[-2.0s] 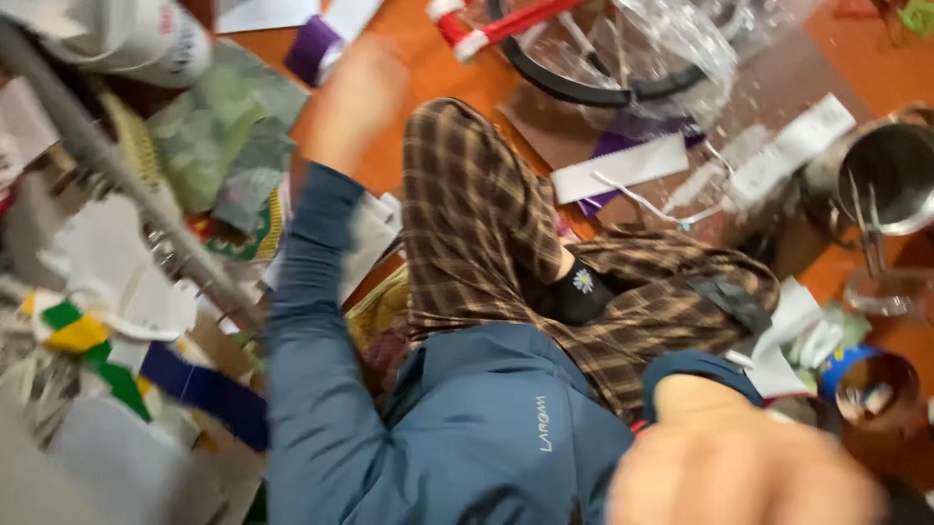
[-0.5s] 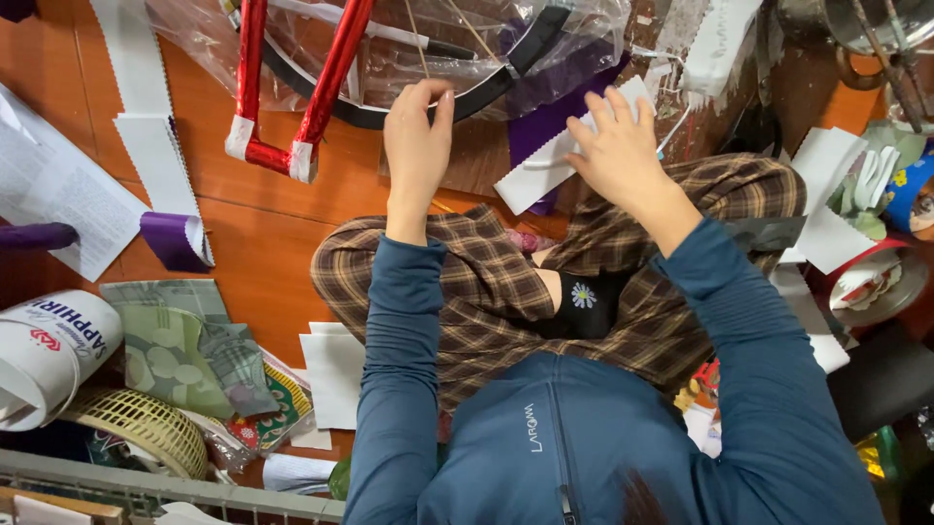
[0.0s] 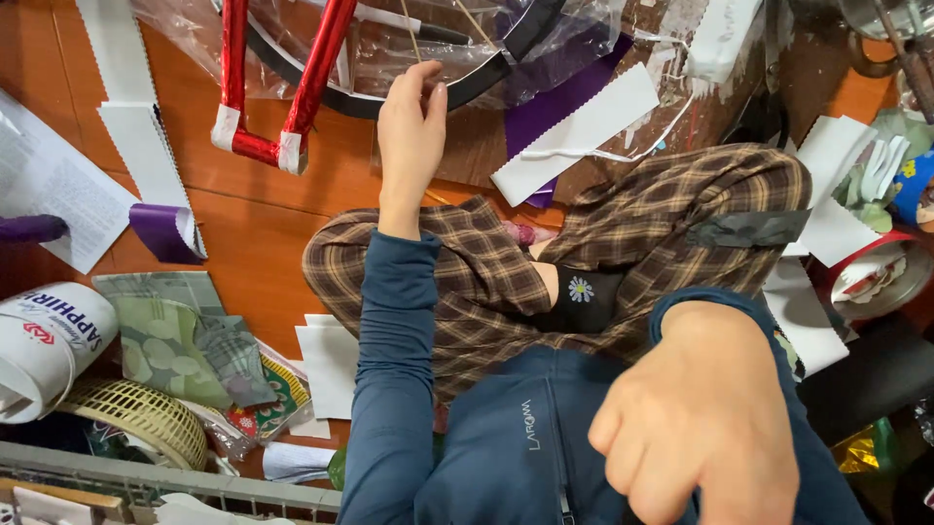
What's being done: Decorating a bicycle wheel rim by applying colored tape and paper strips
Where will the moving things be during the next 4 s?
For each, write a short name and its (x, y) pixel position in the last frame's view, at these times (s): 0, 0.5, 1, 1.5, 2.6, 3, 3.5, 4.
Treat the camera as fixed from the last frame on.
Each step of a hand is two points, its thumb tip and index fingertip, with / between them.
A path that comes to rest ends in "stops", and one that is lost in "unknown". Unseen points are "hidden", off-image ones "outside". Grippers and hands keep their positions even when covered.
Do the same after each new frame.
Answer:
left hand: (441, 91)/(438, 68) (462, 107)/(465, 127) (502, 65)/(496, 42) outside (482, 131)/(482, 128) (450, 104)/(462, 112) (445, 111)/(443, 107) (440, 107)/(430, 112)
right hand: (685, 490)/(654, 488) (571, 66)/(563, 90) outside outside outside (528, 46)/outside (511, 70)/(543, 15) (523, 69)/(560, 15)

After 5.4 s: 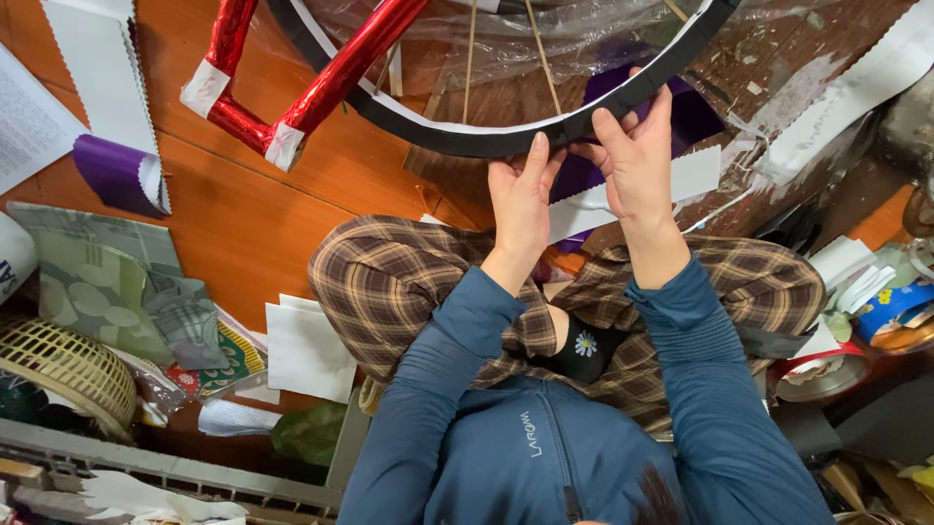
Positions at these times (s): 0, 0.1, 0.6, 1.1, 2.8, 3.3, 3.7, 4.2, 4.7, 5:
translucent hot glue stick: hidden hidden hidden hidden hidden hidden hidden (704, 166) (610, 163) (610, 163)
pink lighter: hidden hidden hidden hidden hidden hidden hidden (632, 179) (646, 175) (623, 160)
left hand: (538, 142)/(533, 130) (537, 143)/(532, 130) (546, 143)/(550, 132) (563, 141)/(557, 136) (575, 116)/(547, 122) (584, 121)/(555, 128) (576, 110)/(555, 122) (547, 120)/(521, 121) (539, 115)/(525, 116) (517, 108)/(526, 116)
right hand: (602, 118)/(638, 71) (600, 118)/(629, 78) (595, 118)/(618, 89) (596, 116)/(620, 89) outside unknown

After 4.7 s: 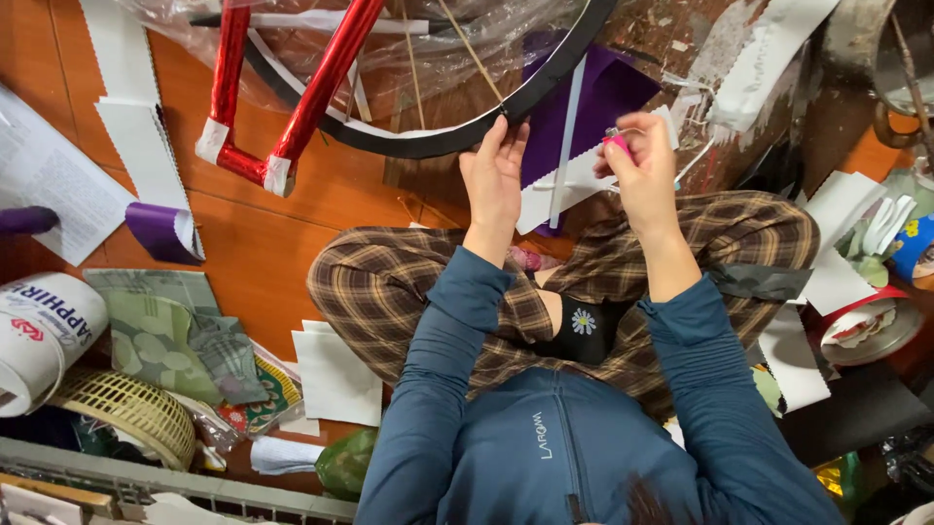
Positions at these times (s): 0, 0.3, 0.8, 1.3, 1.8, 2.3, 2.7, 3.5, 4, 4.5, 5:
translucent hot glue stick: (568, 134) (568, 134) (568, 134) (568, 134) (568, 134) (568, 134) (568, 134) (515, 248) (529, 440) (530, 520) outside
pink lighter: (617, 147) (587, 137) (591, 140) (594, 142) (598, 145) (595, 146) (593, 147) (583, 289) (660, 447) (643, 410) (649, 413)
left hand: (499, 115)/(492, 121) (480, 114)/(493, 120) (464, 121)/(494, 116) (462, 117)/(481, 127) (457, 115)/(485, 120) (464, 118)/(495, 108) (474, 109)/(482, 121) (514, 239)/(519, 207) (514, 439)/(530, 413) (540, 490)/(561, 484) (540, 486)/(564, 483)
right hand: (608, 145)/(621, 123) (560, 132)/(562, 127) (515, 143)/(492, 98) (519, 144)/(480, 114) (564, 129)/(549, 121) (652, 50)/(677, 16) (571, 141)/(585, 144) (568, 307)/(555, 273) (662, 446)/(646, 428) (676, 398)/(629, 395) (676, 408)/(620, 392)

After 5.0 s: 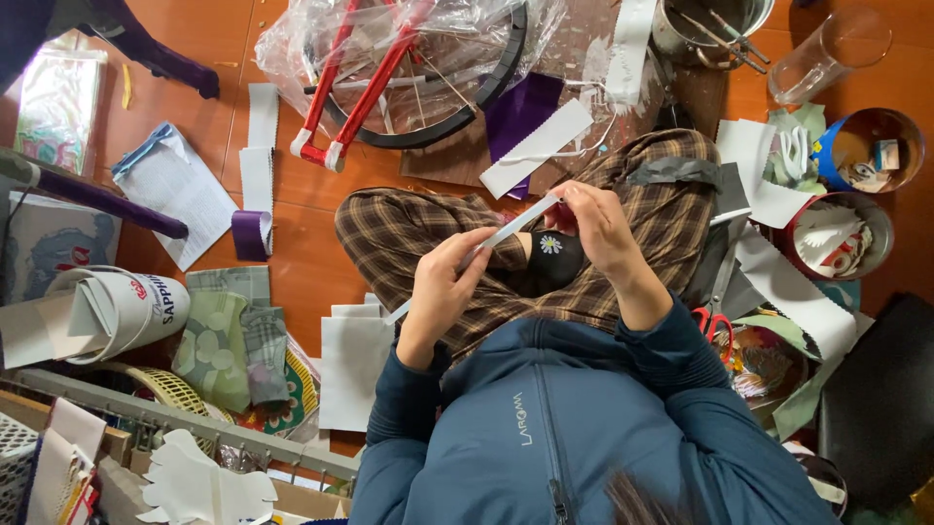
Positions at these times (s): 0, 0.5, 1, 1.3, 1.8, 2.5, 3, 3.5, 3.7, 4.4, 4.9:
translucent hot glue stick: (473, 257) (474, 256) (477, 224) (470, 242) (478, 249) (490, 244) (491, 244) (503, 238) (493, 224) (513, 185) (483, 150)
pink lighter: (563, 213) (566, 210) (553, 208) (510, 224) hidden hidden (516, 258) (566, 226) (586, 213) (608, 151) (582, 143)
left hand: (489, 252)/(498, 231) (493, 250)/(503, 229) (497, 239)/(486, 209) (508, 236)/(493, 214) (506, 237)/(499, 220) (513, 248)/(509, 236) (516, 251)/(508, 252) (533, 250)/(522, 227) (521, 228)/(516, 205) (552, 171)/(543, 162) (518, 155)/(516, 140)
right hand: (567, 187)/(541, 204) (574, 181)/(552, 203) (565, 182)/(545, 194) (500, 232)/(488, 229) (505, 216)/(499, 241) (514, 231)/(506, 251) (518, 236)/(501, 257) (531, 222)/(524, 244) (589, 187)/(571, 208) (615, 119)/(607, 151) (584, 117)/(574, 144)

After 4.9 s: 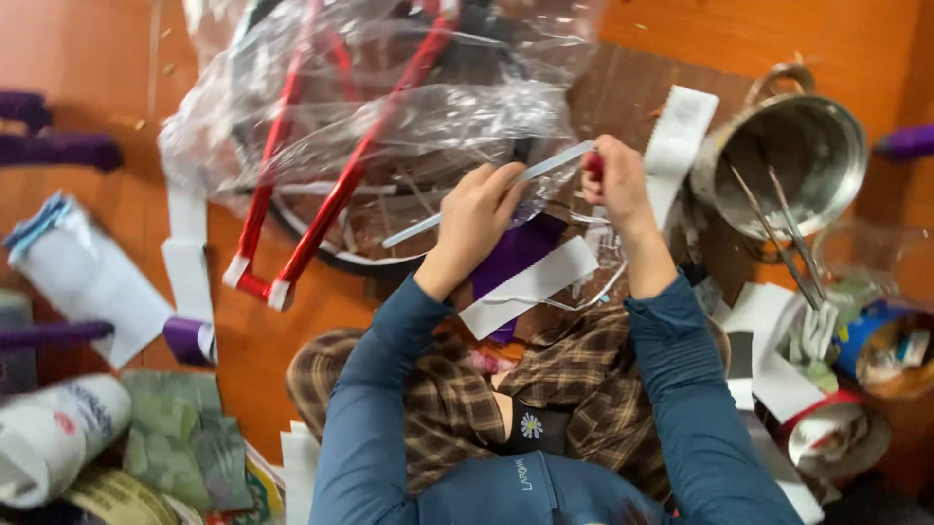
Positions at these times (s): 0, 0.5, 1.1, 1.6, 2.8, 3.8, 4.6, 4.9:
translucent hot glue stick: (489, 191) (475, 197) (475, 195) (474, 196) (475, 202) stops
pink lighter: (594, 165) (582, 171) (573, 176) (571, 181) (570, 188) stops
left hand: (524, 185)/(523, 165) (511, 188)/(510, 173) (511, 185)/(511, 170) (512, 187)/(511, 171) (515, 192)/(515, 178) stops
right hand: (601, 136)/(584, 164) (590, 148)/(569, 174) (579, 152)/(561, 184) (579, 156)/(561, 184) (580, 166)/(558, 192) stops

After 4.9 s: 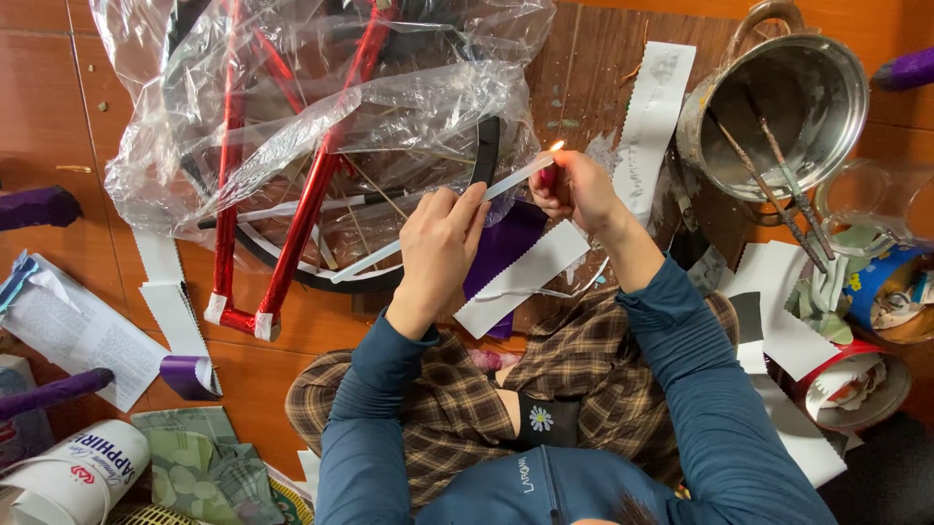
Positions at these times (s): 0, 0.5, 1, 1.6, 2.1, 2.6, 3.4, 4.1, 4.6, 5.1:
translucent hot glue stick: (444, 217) (443, 217) (443, 218) (444, 219) (444, 219) (445, 221) (446, 222) (423, 197) (490, 269) (512, 261)
pink lighter: (547, 175) (549, 175) (550, 176) (550, 176) (551, 178) (551, 179) (552, 182) (602, 107) (526, 117) (526, 117)
left hand: (486, 201)/(483, 185) (486, 200)/(482, 183) (487, 202)/(484, 185) (487, 202)/(483, 186) (488, 202)/(483, 186) (488, 203)/(484, 187) (489, 206)/(485, 189) (431, 228)/(431, 209) (489, 281)/(490, 267) (471, 242)/(454, 217)
right hand: (554, 150)/(535, 182) (555, 150)/(536, 182) (555, 150)/(537, 180) (554, 151)/(538, 182) (556, 150)/(538, 184) (557, 152)/(540, 185) (558, 156)/(541, 187) (605, 115)/(624, 66) (480, 261)/(472, 247) (493, 225)/(480, 215)

